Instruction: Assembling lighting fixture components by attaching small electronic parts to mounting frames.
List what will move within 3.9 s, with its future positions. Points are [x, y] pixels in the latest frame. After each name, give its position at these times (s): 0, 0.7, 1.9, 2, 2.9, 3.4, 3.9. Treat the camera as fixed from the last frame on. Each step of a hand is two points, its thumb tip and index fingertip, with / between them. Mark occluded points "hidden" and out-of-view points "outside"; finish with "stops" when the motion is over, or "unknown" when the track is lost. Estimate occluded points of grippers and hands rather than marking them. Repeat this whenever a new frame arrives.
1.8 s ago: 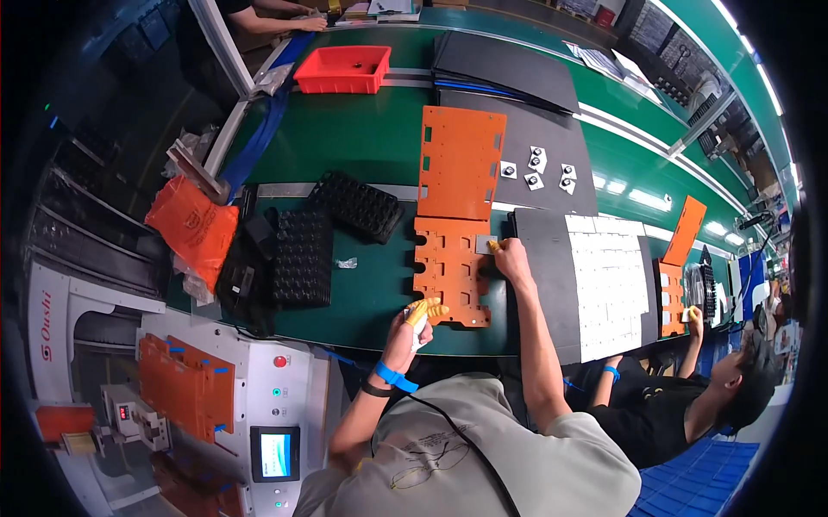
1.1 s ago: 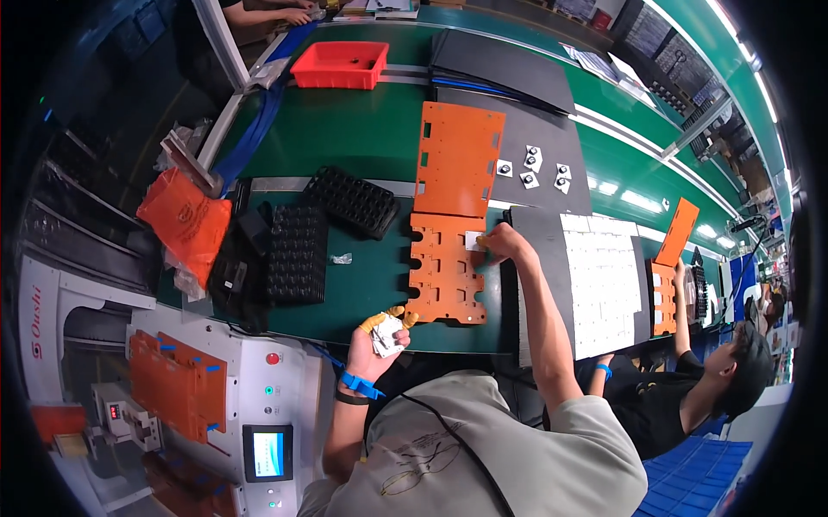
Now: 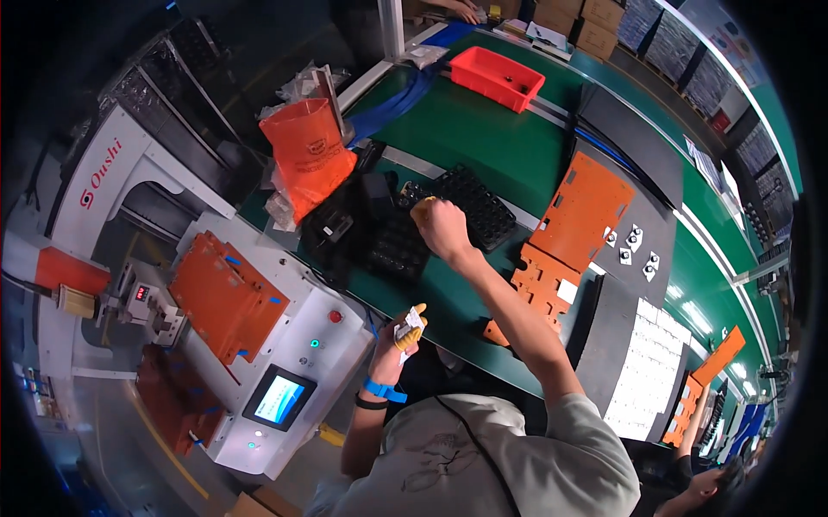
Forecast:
white square circuit board: hidden [393, 318] [427, 328] [433, 328] [553, 316] [559, 314] [559, 314]
stack of white circuit boards: [409, 328] [378, 332] [416, 354] [422, 356] [460, 351] [433, 343] [403, 363]
small round black lens: hidden [408, 305] [435, 322] [441, 322] hidden hidden hidden
left hand: [412, 325]/[417, 307] [414, 335]/[384, 293] [403, 314]/[439, 322] [408, 314]/[445, 323] [462, 319]/[486, 338] [426, 316]/[452, 318] [395, 342]/[413, 338]
right hand: [417, 220]/[421, 216] [420, 309]/[412, 295] [446, 343]/[444, 313] [451, 341]/[450, 312] [556, 317]/[554, 326] [562, 299]/[574, 313] [404, 198]/[420, 192]

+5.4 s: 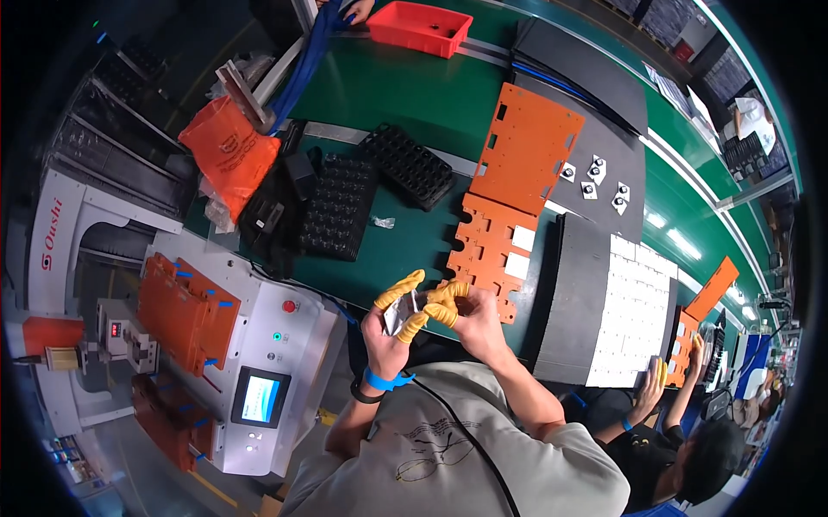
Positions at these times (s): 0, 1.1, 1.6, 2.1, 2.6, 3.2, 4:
white square circuit board: [406, 306] hidden [512, 295] [507, 291] [508, 290] [508, 290] hidden
stack of white circuit boards: [395, 318] hidden [421, 308] [408, 312] [375, 314] [380, 307] [365, 322]
left hand: [427, 312]/[413, 279] [462, 320]/[463, 295] [435, 297]/[443, 289] [406, 289]/[425, 296] [366, 290]/[393, 298] [369, 283]/[400, 291] [361, 322]/[367, 304]
right hand: [427, 306]/[429, 297] [464, 315]/[459, 310] [514, 304]/[514, 305] [512, 299]/[513, 309] [514, 298]/[522, 311] [513, 294]/[521, 303] [335, 160]/[341, 146]

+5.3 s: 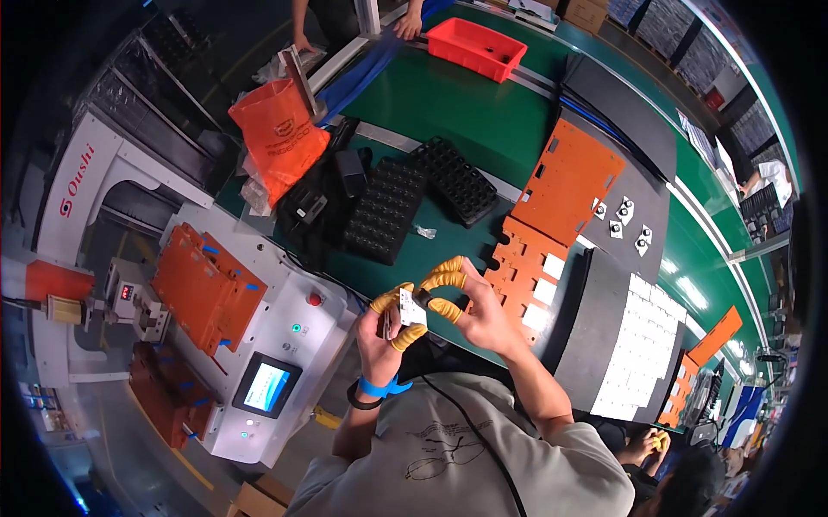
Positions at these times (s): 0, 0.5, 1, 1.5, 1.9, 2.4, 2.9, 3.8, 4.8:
white square circuit board: [411, 308] [421, 312] [431, 307] [489, 289] [495, 236] [505, 240] stops
stack of white circuit boards: [387, 324] [396, 330] [409, 321] hidden hidden hidden [430, 301] [392, 313] [376, 329]
black plastic tray: [384, 211] [384, 211] [384, 211] [384, 211] [384, 211] [384, 211] [384, 211] [376, 217] [454, 177]
left hand: [421, 322]/[404, 290] [439, 327]/[413, 295] [440, 319]/[425, 289] [478, 292]/[475, 288] [485, 232]/[476, 230] [494, 237]/[486, 231] [423, 272]/[443, 277] [377, 299]/[402, 293] [362, 320]/[382, 310]
right hand: [430, 307]/[428, 286] [436, 316]/[436, 291] [447, 330]/[445, 295] [490, 300]/[490, 286] [545, 295]/[550, 278] [528, 296]/[533, 281] [439, 317]/[436, 284] [406, 223]/[354, 208] [414, 198]/[424, 192]

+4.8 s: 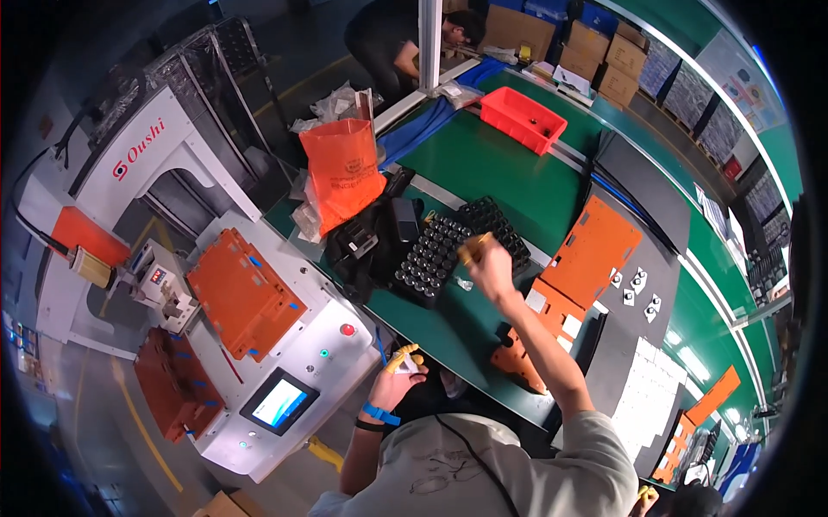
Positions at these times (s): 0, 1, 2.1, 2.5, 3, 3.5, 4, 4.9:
white square circuit board: hidden [453, 333] [498, 332] [501, 334] [500, 341] [500, 343] [500, 348] [510, 331]
small round black lens: hidden [468, 329] [496, 331] [498, 335] [496, 345] [499, 342] hidden hidden
left hand: [395, 355]/[414, 349] [428, 327]/[450, 317] [490, 353]/[483, 328] [486, 359]/[479, 337] [490, 366]/[481, 343] [487, 359]/[490, 340] [490, 361]/[490, 339] [498, 363]/[499, 338]
right hand: [460, 252]/[468, 248] [472, 331]/[475, 324] [500, 341]/[505, 331] [500, 349]/[508, 330] [505, 358]/[510, 336] [503, 354]/[508, 335] [504, 349]/[501, 343] [505, 352]/[509, 343]

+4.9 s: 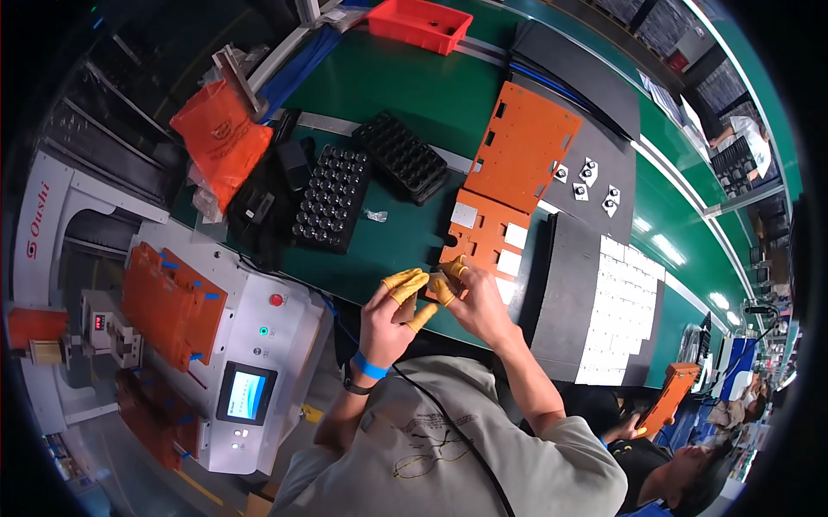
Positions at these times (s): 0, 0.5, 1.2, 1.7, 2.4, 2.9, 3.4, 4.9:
white square circuit board: [431, 263] [439, 251] [459, 244] stops
orange hinged fixture: [668, 399] [668, 399] [668, 399] [614, 388] [566, 356] [225, 403] [214, 339] [154, 308]
orange hinged fixture: [171, 305] [171, 305] [171, 305] [171, 305] [171, 305] [171, 305] [163, 295] [209, 456]
left hand: [429, 302]/[421, 275] [430, 259]/[423, 250] [450, 247]/[436, 242] [416, 249]/[412, 224] [456, 302]/[455, 276] [237, 364]/[237, 325] [188, 322]/[208, 309] [236, 502]/[219, 486]
right hand: [434, 288]/[439, 275] [475, 273]/[479, 267] [469, 359]/[466, 338] [562, 391]/[564, 378] [467, 348]/[488, 319] [400, 289]/[378, 281] [337, 285]/[317, 270] [165, 301]/[160, 286]

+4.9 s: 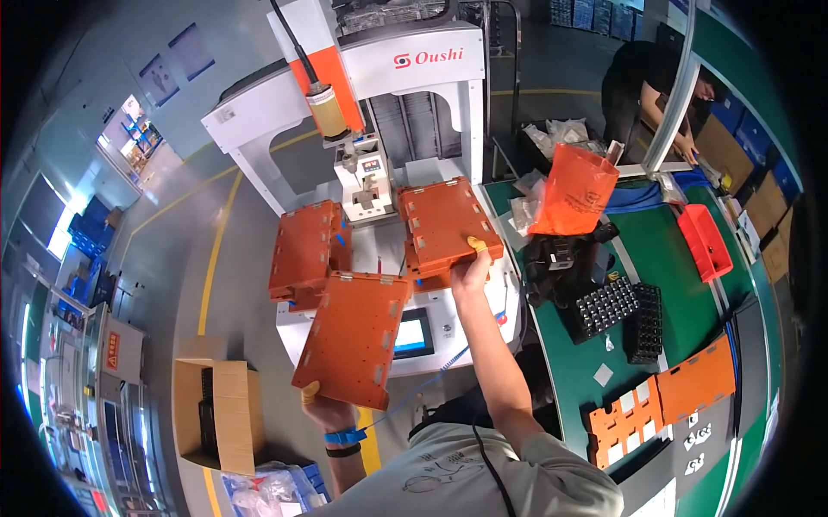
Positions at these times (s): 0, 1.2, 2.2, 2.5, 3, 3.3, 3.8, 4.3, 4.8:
orange hinged fixture: [352, 339] [360, 344] [610, 408] [641, 502] outside outside outside hidden hidden
left hand: [313, 381]/[314, 356] [319, 380]/[323, 361] [561, 385]/[571, 393] [639, 463]/[642, 473] [618, 514]/outside [609, 512]/outside outside [635, 496]/[639, 496] [630, 436]/[629, 449]
right hand: [473, 236]/[471, 222] [448, 267]/[444, 266] [488, 336]/[491, 328] [543, 395]/[544, 389] [551, 478]/[549, 474] [552, 513]/[550, 500] outside outside unknown

